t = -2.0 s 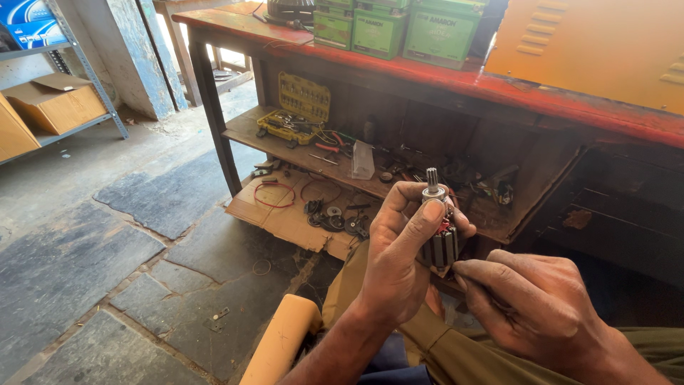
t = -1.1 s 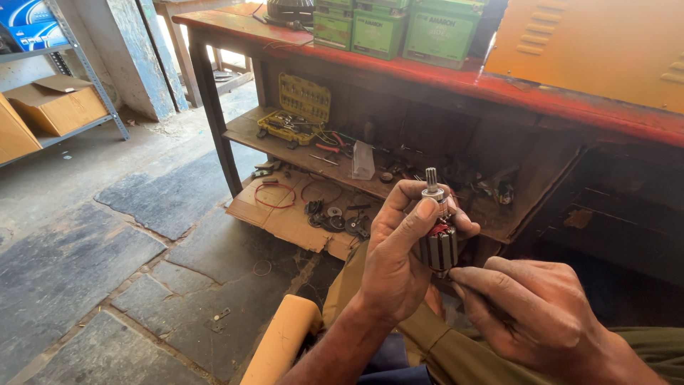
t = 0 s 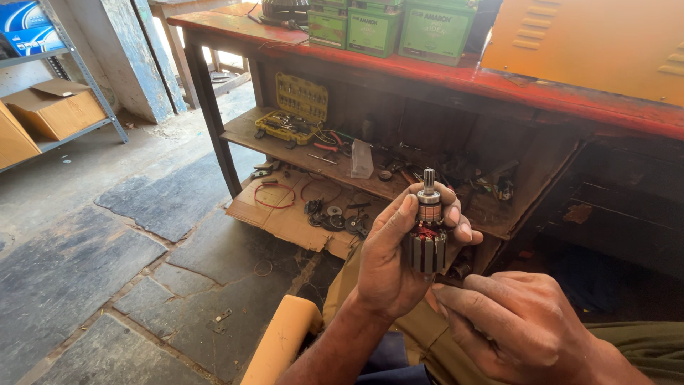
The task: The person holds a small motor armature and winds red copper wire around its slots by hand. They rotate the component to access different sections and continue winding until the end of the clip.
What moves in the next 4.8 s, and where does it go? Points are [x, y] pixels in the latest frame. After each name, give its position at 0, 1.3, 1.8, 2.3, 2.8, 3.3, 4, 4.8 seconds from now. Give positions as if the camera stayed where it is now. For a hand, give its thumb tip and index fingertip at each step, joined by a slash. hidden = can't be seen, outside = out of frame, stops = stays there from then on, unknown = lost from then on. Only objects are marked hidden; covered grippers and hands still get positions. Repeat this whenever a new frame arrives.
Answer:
small motor armature: [429, 229] [415, 222] [408, 220] [404, 217] [402, 215] [401, 215] [402, 216] [413, 215]
left hand: [405, 196]/[445, 199] [399, 196]/[423, 178] [384, 191]/[413, 173] [379, 190]/[409, 171] [370, 190]/[402, 170] [372, 189]/[404, 170] [378, 188]/[406, 167] [401, 188]/[412, 172]
right hand: [442, 306]/[441, 289] [439, 312]/[438, 293] [444, 302]/[447, 291] [454, 296]/[444, 281] [453, 291]/[443, 276] [461, 292]/[440, 274] [433, 281]/[438, 274] [444, 290]/[430, 273]

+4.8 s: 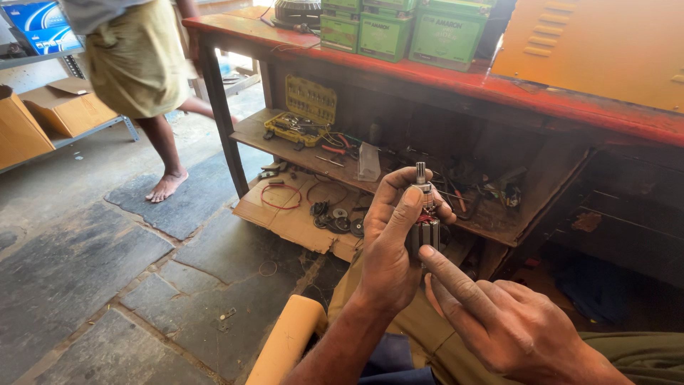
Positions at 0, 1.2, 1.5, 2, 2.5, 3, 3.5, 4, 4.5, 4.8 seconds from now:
small motor armature: [424, 218] [411, 215] [402, 212] [406, 214] [406, 217] [415, 217] [420, 220] [423, 224] stops
thin red copper wire: hidden hidden [441, 239] [456, 235] hidden hidden hidden hidden [429, 268] [427, 271]
left hand: [412, 191]/[424, 175] [396, 183]/[415, 170] [383, 181]/[407, 166] [385, 182]/[412, 167] [387, 179]/[418, 169] [396, 184]/[419, 170] [404, 190]/[414, 168] [414, 194]/[420, 177] [416, 191]/[422, 173] [426, 196]/[425, 174]
right hand: [453, 294]/[439, 276] [443, 294]/[444, 274] [483, 293]/[468, 264] [516, 280]/[500, 253] [500, 296]/[483, 270] [461, 300]/[447, 281] [431, 296]/[433, 261] [440, 290]/[434, 266] [442, 297]/[434, 263] [441, 298]/[437, 268]

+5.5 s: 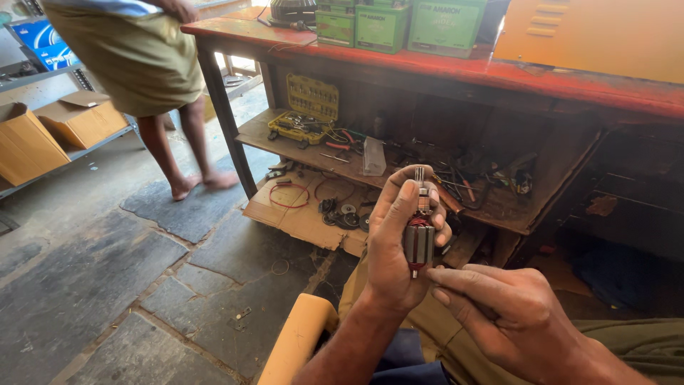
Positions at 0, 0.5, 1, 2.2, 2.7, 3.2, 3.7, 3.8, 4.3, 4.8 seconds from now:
small motor armature: [418, 224] [418, 226] [417, 228] [420, 228] [423, 229] [421, 231] [420, 230] [419, 231] [429, 233] [444, 237]
left hand: [407, 185]/[424, 172] [398, 183]/[432, 171] [400, 185]/[431, 173] [406, 185]/[439, 171] [413, 187]/[433, 174] [408, 188]/[430, 176] [413, 190]/[443, 180] [412, 190]/[442, 181] [417, 192]/[432, 179] [440, 198]/[450, 186]
right hand: [439, 297]/[431, 276] [442, 304]/[432, 280] [442, 305]/[429, 280] [478, 302]/[453, 273] [458, 301]/[440, 276] [459, 306]/[442, 281] [463, 310]/[443, 289] [462, 311]/[442, 289] [466, 306]/[444, 283] [466, 293]/[457, 266]

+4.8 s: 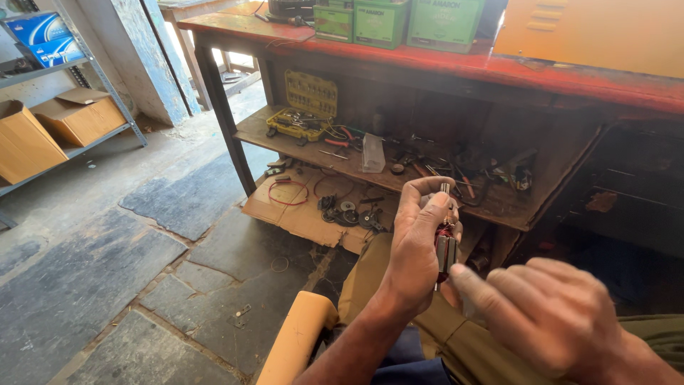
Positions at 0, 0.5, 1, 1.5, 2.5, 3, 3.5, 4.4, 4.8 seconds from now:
small motor armature: [445, 235] [450, 237] [460, 242] [468, 246] [484, 236] [485, 247] [484, 262] [440, 206] [441, 196]
thin red copper wire: hidden hidden [476, 257] [482, 252] [512, 235] hidden hidden [461, 252] [455, 257]
left hand: [441, 195]/[451, 183] [418, 196]/[459, 188] [425, 246]/[463, 184] [440, 254]/[475, 194] [492, 269]/[490, 189] [482, 281]/[496, 212] [475, 293]/[487, 245] [422, 207]/[434, 152] [429, 196]/[433, 146]
right hand: [467, 292]/[459, 265] [482, 282]/[476, 265] [487, 269]/[491, 249] [489, 261]/[500, 242] [530, 241]/[530, 223] [527, 244]/[522, 226] [525, 246]/[504, 228] [484, 268]/[469, 256] [472, 280]/[464, 262]

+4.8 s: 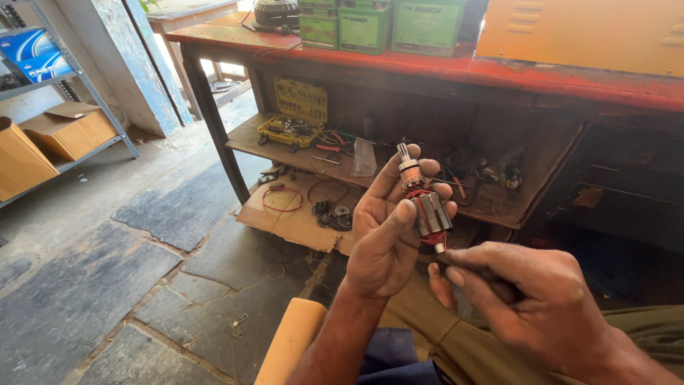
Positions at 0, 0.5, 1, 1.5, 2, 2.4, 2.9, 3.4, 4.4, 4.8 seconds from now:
small motor armature: [422, 199] [455, 218] [460, 224] [471, 228] [471, 227] [469, 225] [470, 225] [479, 239] [434, 202] [424, 196]
thin red copper wire: [438, 258] [468, 257] [475, 236] [485, 228] [490, 221] [484, 227] [498, 221] [502, 219] [465, 227] [454, 240]
left hand: [410, 199]/[414, 150] [457, 218]/[453, 165] [465, 215]/[476, 194] [479, 245]/[468, 172] [487, 260]/[470, 172] [485, 258]/[465, 168] [477, 257]/[469, 177] [479, 274]/[481, 206] [415, 207]/[427, 155] [408, 199]/[415, 149]
right hand: [455, 280]/[446, 262] [485, 264]/[482, 249] [500, 244]/[489, 230] [501, 231]/[507, 216] [500, 231]/[510, 214] [498, 236]/[519, 229] [517, 221]/[522, 212] [517, 226]/[525, 218] [475, 246]/[476, 225] [470, 261]/[465, 242]

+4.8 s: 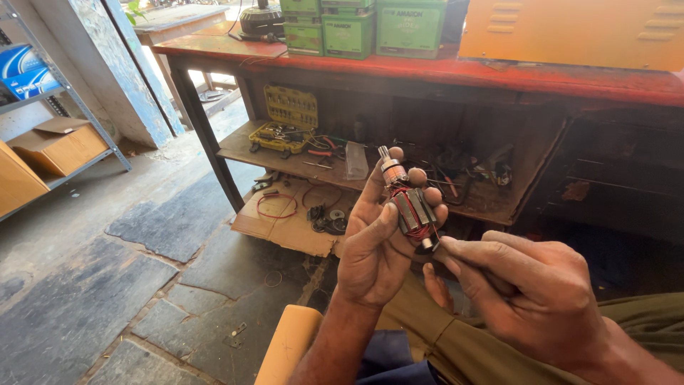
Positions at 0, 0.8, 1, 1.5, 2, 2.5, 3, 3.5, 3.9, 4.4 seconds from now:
small motor armature: [407, 199] [426, 206] [441, 211] [444, 217] [457, 223] [460, 222] [457, 216] [460, 218] [461, 227] [433, 200]
thin red copper wire: [437, 242] [441, 253] [448, 248] [465, 235] [477, 219] [480, 218] [478, 209] [479, 205] [482, 204] [470, 213]
left hand: [390, 203]/[397, 153] [422, 209]/[417, 163] [443, 219]/[436, 168] [451, 222]/[441, 175] [466, 242]/[450, 177] [477, 259]/[456, 171] [469, 245]/[456, 170] [468, 248]/[469, 192] [464, 257]/[472, 206] [421, 207]/[434, 165]
right hand: [454, 261]/[447, 243] [458, 269]/[452, 252] [487, 265]/[461, 247] [484, 242]/[485, 226] [488, 226]/[497, 212] [488, 228]/[494, 216] [492, 217]/[494, 205] [493, 208]/[498, 195] [494, 209]/[496, 202] [475, 213]/[468, 199]

